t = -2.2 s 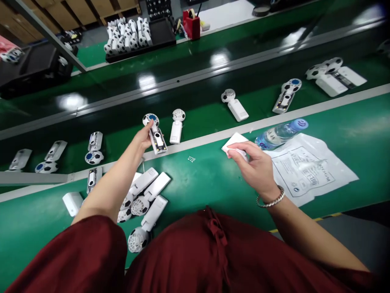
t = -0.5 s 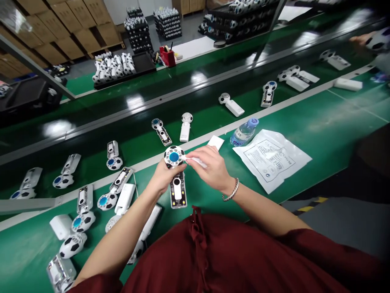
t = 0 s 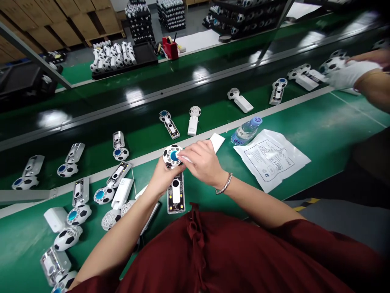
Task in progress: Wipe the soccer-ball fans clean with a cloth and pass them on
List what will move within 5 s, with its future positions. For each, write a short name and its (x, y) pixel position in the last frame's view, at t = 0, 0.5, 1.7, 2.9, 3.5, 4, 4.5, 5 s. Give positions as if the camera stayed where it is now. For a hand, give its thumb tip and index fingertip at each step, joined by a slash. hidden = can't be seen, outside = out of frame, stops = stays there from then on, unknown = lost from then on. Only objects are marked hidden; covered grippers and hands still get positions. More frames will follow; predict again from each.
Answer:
small white wiping cloth: (183, 156) (184, 152) (209, 142) (179, 150) (194, 150) (198, 144) (182, 148) (173, 166)
soccer-ball fan: (175, 179) (174, 179) (244, 95) stops
soccer-ball fan: (119, 146) (119, 146) (143, 131) (154, 174) (145, 126) (192, 113) stops
soccer-ball fan: (71, 160) (71, 160) (71, 160) (71, 160) (71, 160) (129, 124) (117, 148) (134, 192)
left hand: (186, 166)/(182, 159) (185, 165)/(182, 157) (153, 143)/(140, 136) (159, 152)/(179, 155) (161, 124)/(160, 128) (147, 139)/(132, 132) (121, 141)/(140, 141) (160, 159)/(177, 158)
right hand: (180, 157)/(178, 155) (179, 150)/(177, 150) (207, 141)/(205, 143) (174, 152)/(173, 151) (192, 151)/(190, 149) (194, 145)/(193, 145) (181, 148)/(177, 147) (174, 165)/(172, 163)

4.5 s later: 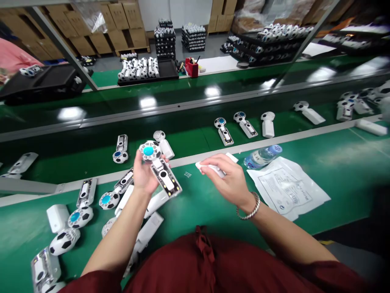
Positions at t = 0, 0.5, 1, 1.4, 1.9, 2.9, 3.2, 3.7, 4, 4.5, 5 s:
small white wiping cloth: (206, 168) (194, 185) (192, 184) (222, 165) (231, 164) (197, 175) (196, 175) (220, 166) (232, 170) (216, 173) (222, 186)
soccer-ball fan: (160, 167) (205, 228) (199, 211) (178, 156) (251, 120) stops
soccer-ball fan: (121, 149) (121, 149) (121, 149) (121, 149) (155, 136) hidden (222, 209) (172, 153) (167, 140) (214, 129) (214, 129)
soccer-ball fan: (154, 203) (154, 203) (154, 203) (154, 203) (154, 203) (154, 203) (154, 203) (154, 203) (154, 203) (148, 208) (169, 180)
left hand: (143, 149)/(159, 152) (178, 173)/(195, 175) (179, 173)/(196, 176) (179, 147)/(177, 151) (164, 146)/(149, 137) (177, 162)/(197, 174) (178, 162)/(198, 175) (173, 143)/(173, 146) (170, 133)/(167, 133) (130, 229)/(146, 205) (165, 196)/(166, 179)
right hand: (205, 168)/(201, 166) (195, 184)/(192, 181) (196, 178)/(193, 177) (220, 165)/(217, 163) (225, 164)/(223, 161) (200, 173)/(197, 171) (197, 173)/(195, 171) (218, 168)/(215, 165) (226, 170)/(224, 168) (214, 173)/(211, 172) (220, 187)/(216, 184)

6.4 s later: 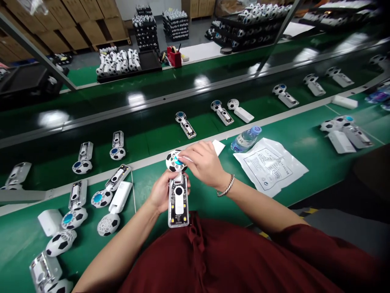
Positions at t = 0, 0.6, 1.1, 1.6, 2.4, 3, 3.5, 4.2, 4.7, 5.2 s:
small white wiping cloth: (183, 159) (200, 145) (211, 150) (204, 147) (174, 162) (192, 147) (206, 149) (191, 153) (181, 156) (180, 159)
soccer-ball fan: (177, 187) (172, 175) (167, 123) (236, 101) stops
soccer-ball fan: (118, 145) (118, 145) (118, 145) (141, 125) (178, 180) (173, 159) (225, 104) stops
soccer-ball fan: (83, 158) (83, 158) (83, 158) (83, 158) (83, 158) (83, 158) (83, 158) (159, 154) (177, 181) (178, 177)
left hand: (179, 173)/(185, 176) (172, 168)/(179, 167) (169, 128)/(168, 126) (151, 143)/(138, 139) (162, 151)/(173, 154) (165, 136)/(174, 144) (168, 132)/(155, 124) (148, 139)/(161, 142) (163, 151)/(183, 155) (163, 152)/(183, 157)
right hand: (180, 160)/(179, 159) (197, 145)/(194, 145) (207, 150)/(205, 148) (203, 148)/(201, 146) (173, 161)/(172, 160) (187, 148)/(186, 146) (204, 150)/(201, 148) (193, 152)/(188, 152) (184, 157)/(179, 157) (185, 158)/(178, 157)

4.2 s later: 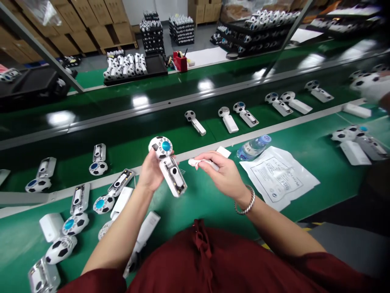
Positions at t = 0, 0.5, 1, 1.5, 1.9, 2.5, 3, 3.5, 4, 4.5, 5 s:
small white wiping cloth: (199, 164) (189, 168) (187, 170) (200, 150) (222, 153) (202, 154) (178, 174) (172, 175) (205, 159) (200, 159) (202, 169)
soccer-ball fan: (167, 165) (187, 199) (190, 199) (186, 180) (173, 133) (193, 129) stops
soccer-ball fan: (98, 160) (98, 160) (98, 160) (98, 160) (98, 160) (140, 142) (180, 199) (177, 198) (169, 140) (191, 132) (191, 132)
soccer-ball fan: (113, 191) (113, 191) (113, 191) (113, 191) (113, 191) (113, 191) (113, 191) (113, 191) (113, 191) (113, 189) (105, 183)
left hand: (154, 147)/(167, 149) (169, 160)/(190, 165) (169, 161)/(190, 167) (173, 155)/(186, 164) (176, 132)/(174, 133) (146, 152)/(132, 146) (159, 158)/(170, 165) (163, 159)/(171, 166) (162, 124)/(166, 128) (114, 197)/(102, 189) (111, 180)/(103, 168)
right hand: (201, 162)/(195, 162) (193, 169)/(187, 169) (193, 169)/(185, 168) (201, 150)/(195, 149) (220, 154)/(217, 151) (201, 153)/(198, 152) (182, 175)/(177, 173) (175, 173)/(171, 172) (205, 158)/(201, 158) (198, 159)/(196, 158) (201, 170)/(197, 169)

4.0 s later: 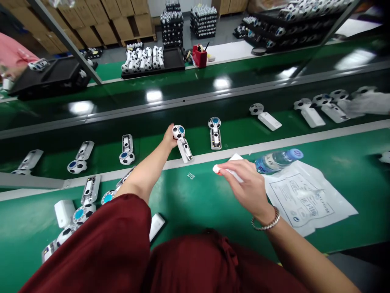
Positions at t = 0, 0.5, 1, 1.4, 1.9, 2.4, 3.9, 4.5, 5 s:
small white wiping cloth: (223, 171) (216, 169) (220, 186) (199, 188) (194, 192) (234, 173) (200, 177) (228, 169) (234, 164)
soccer-ball fan: (182, 142) (207, 135) stops
soccer-ball fan: (116, 189) (121, 186) (110, 191) (187, 225) (192, 226) (196, 157) (252, 135) stops
soccer-ball fan: (127, 149) (127, 149) (127, 149) (127, 149) (127, 149) (127, 149) (214, 239) (199, 156) (215, 133)
left hand: (175, 123)/(179, 128) (122, 193)/(112, 183) (120, 181)/(114, 166) (167, 175)/(190, 186) (176, 177)/(196, 189) (199, 147)/(197, 152) (179, 166)/(199, 175) (194, 136)/(193, 144) (185, 141)/(171, 129)
right hand: (223, 171)/(218, 170) (214, 170)/(212, 167) (219, 186)/(214, 184) (203, 191)/(197, 187) (195, 188)/(192, 186) (235, 173)/(229, 171) (201, 179)/(197, 176) (227, 170)/(221, 167) (233, 162)/(228, 160)

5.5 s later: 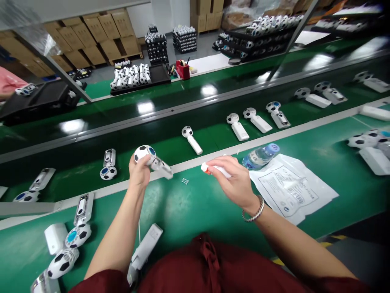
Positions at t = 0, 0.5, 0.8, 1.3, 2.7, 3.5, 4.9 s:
small white wiping cloth: (211, 169) (182, 185) (184, 183) (207, 165) (209, 164) (175, 196) (208, 173)
soccer-ball fan: (152, 161) (184, 214) (184, 220) (182, 214) (190, 146) stops
soccer-ball fan: (109, 164) (109, 164) (109, 164) (109, 164) (149, 152) (175, 225) (178, 144)
left hand: (149, 154)/(145, 151) (165, 166)/(179, 169) (167, 170)/(180, 173) (165, 166)/(184, 171) (155, 158)/(146, 156) (162, 176)/(174, 184) (137, 210)/(120, 200)
right hand: (211, 169)/(206, 168) (188, 183)/(181, 182) (186, 184)/(183, 181) (206, 164)/(199, 163) (210, 163)/(206, 163) (182, 194)/(175, 193) (208, 171)/(204, 169)

